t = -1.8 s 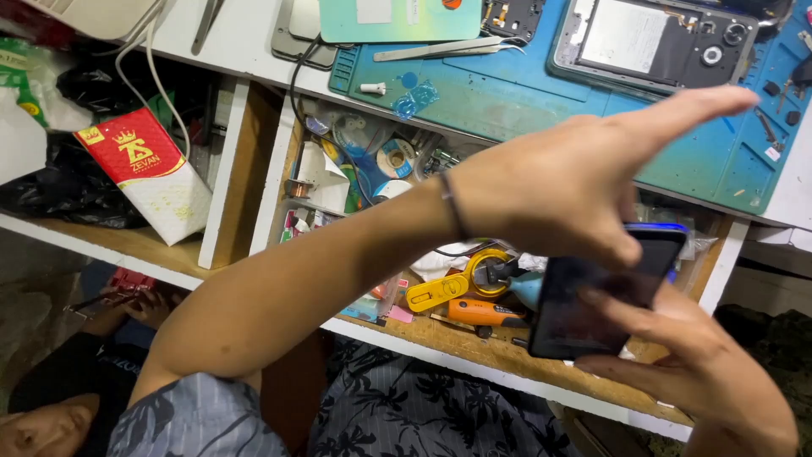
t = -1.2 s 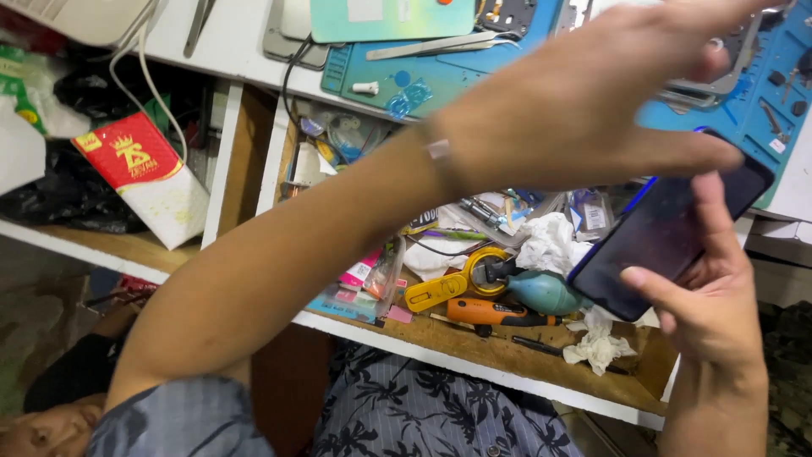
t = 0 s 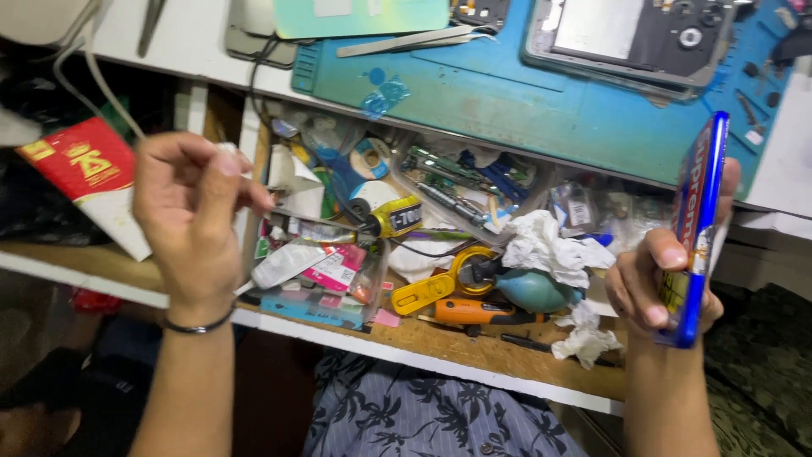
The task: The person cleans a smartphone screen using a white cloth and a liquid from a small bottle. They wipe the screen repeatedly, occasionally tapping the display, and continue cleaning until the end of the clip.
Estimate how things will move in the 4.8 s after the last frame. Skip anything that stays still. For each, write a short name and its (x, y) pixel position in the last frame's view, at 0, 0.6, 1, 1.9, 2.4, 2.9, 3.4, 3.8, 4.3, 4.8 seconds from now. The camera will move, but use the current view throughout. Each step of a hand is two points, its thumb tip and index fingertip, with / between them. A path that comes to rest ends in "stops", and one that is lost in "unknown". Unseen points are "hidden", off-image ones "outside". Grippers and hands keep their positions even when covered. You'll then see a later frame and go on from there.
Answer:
blue smartphone: (697, 228) (475, 234) (484, 228) (452, 214) (414, 191) (422, 195) stops
small white glue cap: (228, 151) (302, 242) (311, 237) (347, 230) (312, 203) (325, 179) (328, 174) stops
left hand: (225, 155)/(209, 156) (307, 249)/(315, 236) (316, 244)/(319, 230) (350, 235)/(358, 222) (313, 204)/(320, 187) (331, 181)/(332, 167) (337, 175)/(337, 164) (341, 175)/(340, 166) (345, 176)/(341, 166) (347, 181)/(346, 172)
right hand: (703, 306)/(733, 171) (460, 283)/(480, 187) (464, 279)/(500, 181) (445, 254)/(474, 160) (409, 232)/(447, 132) (414, 236)/(451, 143) stops

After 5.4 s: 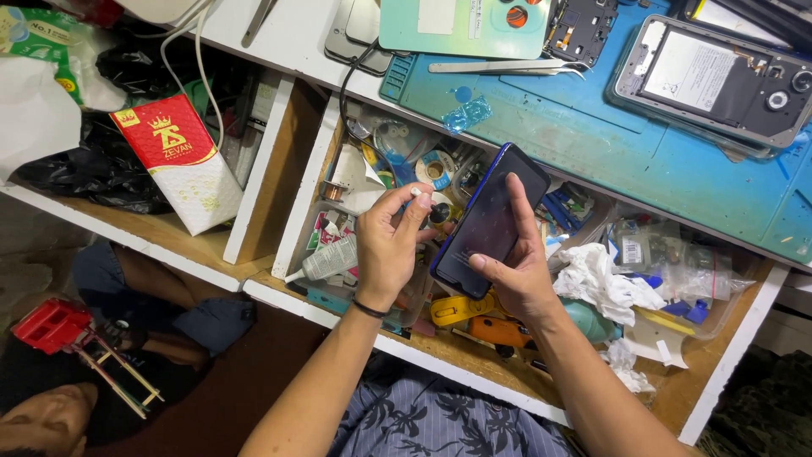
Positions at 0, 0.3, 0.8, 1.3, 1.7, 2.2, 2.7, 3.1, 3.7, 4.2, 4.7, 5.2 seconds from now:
blue smartphone: (490, 221) (497, 222) (501, 225) (690, 274) (724, 264) (660, 247) (664, 249) (666, 251) (665, 255) (665, 255) (661, 255) (673, 254)
white tissue cloth: (467, 283) (467, 283) (467, 283) (467, 283) (467, 283) (467, 283) (467, 283) (467, 283) (479, 293) (615, 167) (522, 250) (605, 175)
small white glue cap: (417, 193) (424, 200) (436, 212) hidden hidden hidden hidden hidden (491, 216) hidden hidden hidden
yellow and black T-7000 glue tube: (447, 218) (447, 218) (447, 218) (487, 232) (510, 240) (532, 247) (512, 248) (492, 249) (470, 251) stops
left hand: (426, 193)/(430, 188) (425, 200)/(432, 194) (440, 213)/(444, 195) (498, 252)/(495, 228) (500, 244)/(504, 224) (500, 247)/(511, 222) (490, 247)/(500, 224) (485, 236)/(491, 210) (455, 307)/(453, 299) (598, 174)/(596, 178) (536, 247)/(529, 249) (613, 164)/(620, 130)
right hand: (478, 257)/(525, 178) (482, 261)/(530, 178) (490, 267)/(539, 182) (643, 324)/(759, 244) (674, 305)/(780, 225) (633, 287)/(668, 200) (644, 285)/(670, 199) (644, 286)/(670, 200) (649, 287)/(667, 203) (646, 286)/(684, 195) stops

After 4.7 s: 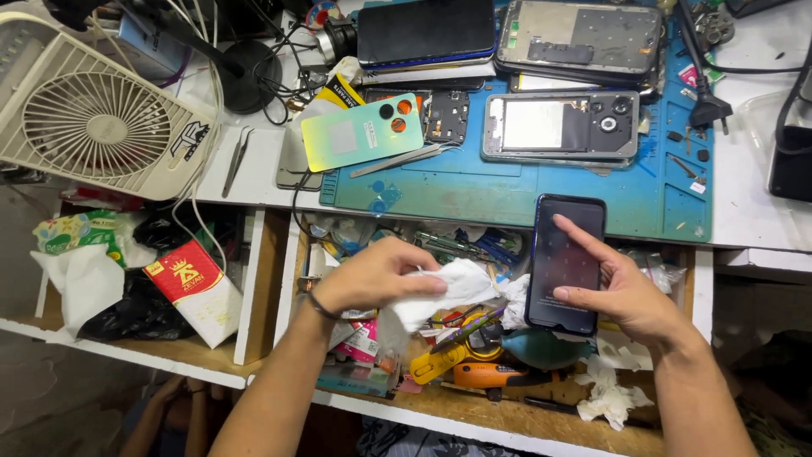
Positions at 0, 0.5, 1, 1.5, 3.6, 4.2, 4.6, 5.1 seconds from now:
blue smartphone: (566, 264) (570, 261) (574, 261) (579, 262) hidden (525, 316) (545, 181) (599, 193)
white tissue cloth: (444, 289) (490, 213) (464, 250) stops
small translucent squeeze bottle: hidden hidden hidden hidden hidden hidden (450, 172) (436, 184)
left hand: (444, 284)/(445, 287) (482, 205)/(480, 179) (532, 172)/(546, 155) (561, 267)/(558, 256) (529, 275)/(539, 270) (486, 325)/(489, 227) (462, 195)/(444, 146) (451, 201)/(421, 156)
right hand: (558, 298)/(561, 212) (553, 295)/(559, 212) (564, 285)/(570, 210) (569, 294)/(563, 220) outside (512, 370)/(509, 328) (513, 262)/(543, 133) (566, 222)/(627, 148)

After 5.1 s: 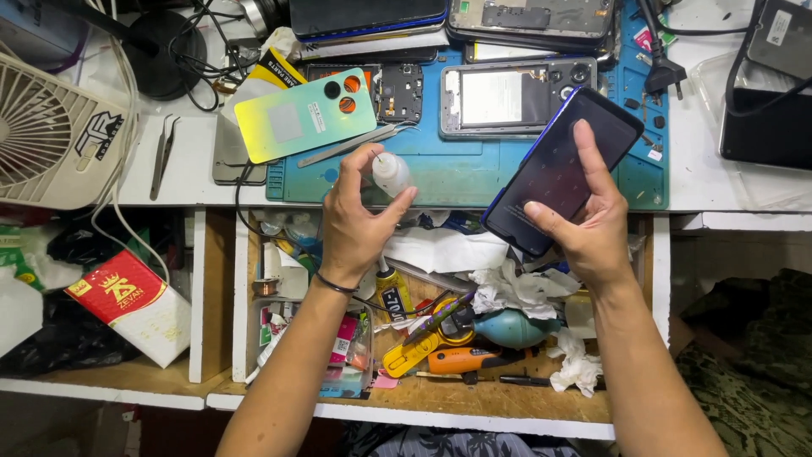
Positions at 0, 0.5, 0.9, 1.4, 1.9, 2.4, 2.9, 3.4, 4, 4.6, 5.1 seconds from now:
blue smartphone: (562, 173) (574, 171) (577, 171) (573, 173) (582, 172) (579, 171) (579, 171) (580, 171) (580, 173) (578, 177) (497, 260)
white tissue cloth: (441, 249) (450, 250) (467, 181) (462, 208) (462, 208) (462, 208) (462, 208) (462, 208) (462, 208) (445, 225) (373, 300)
small translucent squeeze bottle: (392, 175) (393, 178) (393, 178) (393, 178) (436, 288) (417, 273) (416, 275) (406, 271) (363, 168) stops
left hand: (410, 192)/(373, 145) (456, 266)/(464, 257) (466, 216)/(465, 192) (416, 195)/(353, 155) (467, 298)/(443, 272) (452, 279)/(424, 260) (447, 283)/(419, 263) (430, 282)/(418, 242) (380, 185)/(346, 136) (454, 210)/(446, 205) (363, 246)/(371, 234)
right hand: (530, 206)/(587, 124) (539, 204)/(596, 125) (549, 200)/(606, 123) (549, 202)/(606, 125) (551, 202)/(603, 125) (552, 204)/(608, 124) (552, 203)/(608, 124) (555, 203)/(611, 125) (553, 203)/(608, 125) (554, 213)/(601, 125) (492, 294)/(477, 218)

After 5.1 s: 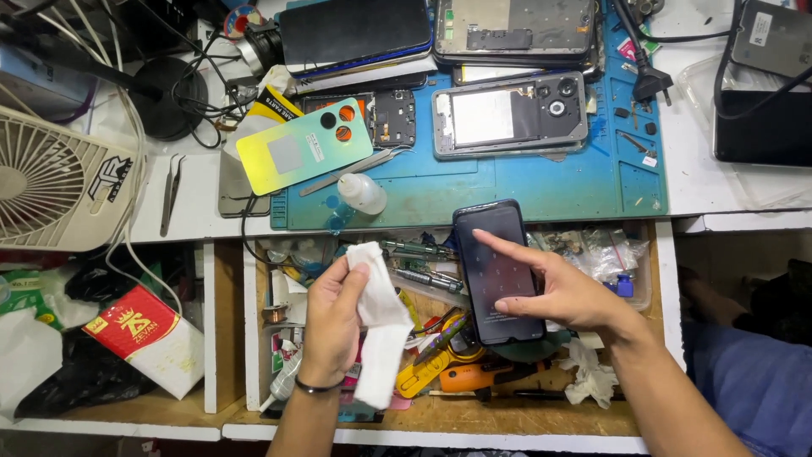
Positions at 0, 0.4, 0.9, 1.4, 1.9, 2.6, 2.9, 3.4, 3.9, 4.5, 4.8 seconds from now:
white tissue cloth: (379, 320) (398, 286) (398, 290) (439, 213) (471, 202) (456, 200) (443, 206) (443, 203) (449, 200) (464, 199) (437, 206)
left hand: (366, 267)/(374, 254) (402, 255)/(394, 253) (393, 249)/(391, 252) (439, 230)/(451, 212) (465, 216)/(474, 213) (504, 202)/(506, 201) (489, 208)/(490, 207) (497, 203)/(493, 207) (446, 220)/(454, 215) (460, 212)/(467, 206) (439, 228)/(441, 213)
right hand: (496, 308)/(477, 232) (501, 304)/(481, 233) (503, 302)/(480, 234) (503, 302)/(480, 232) (506, 298)/(479, 235) (509, 302)/(482, 245) (509, 301)/(481, 243) (509, 302)/(483, 245) (504, 301)/(478, 235) (502, 302)/(489, 215) (500, 297)/(487, 221)

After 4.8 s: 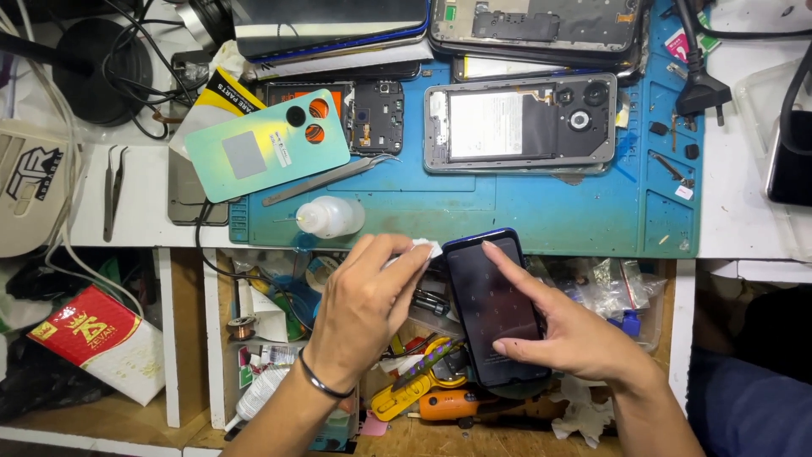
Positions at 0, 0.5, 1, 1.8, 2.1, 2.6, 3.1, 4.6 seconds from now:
blue smartphone: (496, 308) (494, 306) (495, 305) (496, 311) (494, 310) (495, 309) (493, 309) (480, 337)
white tissue cloth: (425, 249) (469, 234) (481, 235) (500, 234) (500, 233) (483, 239) (497, 235) (423, 261)
left hand: (427, 266)/(431, 248) (459, 247)/(470, 234) (465, 242)/(482, 230) (472, 247)/(497, 236) (470, 245)/(495, 234) (454, 248)/(486, 236) (465, 248)/(494, 236) (402, 275)/(425, 252)
right hand: (495, 344)/(485, 248) (496, 340)/(485, 255) (496, 340)/(483, 260) (495, 343)/(486, 260) (495, 342)/(484, 260) (496, 344)/(479, 261) (498, 345)/(481, 267) (490, 370)/(486, 327)

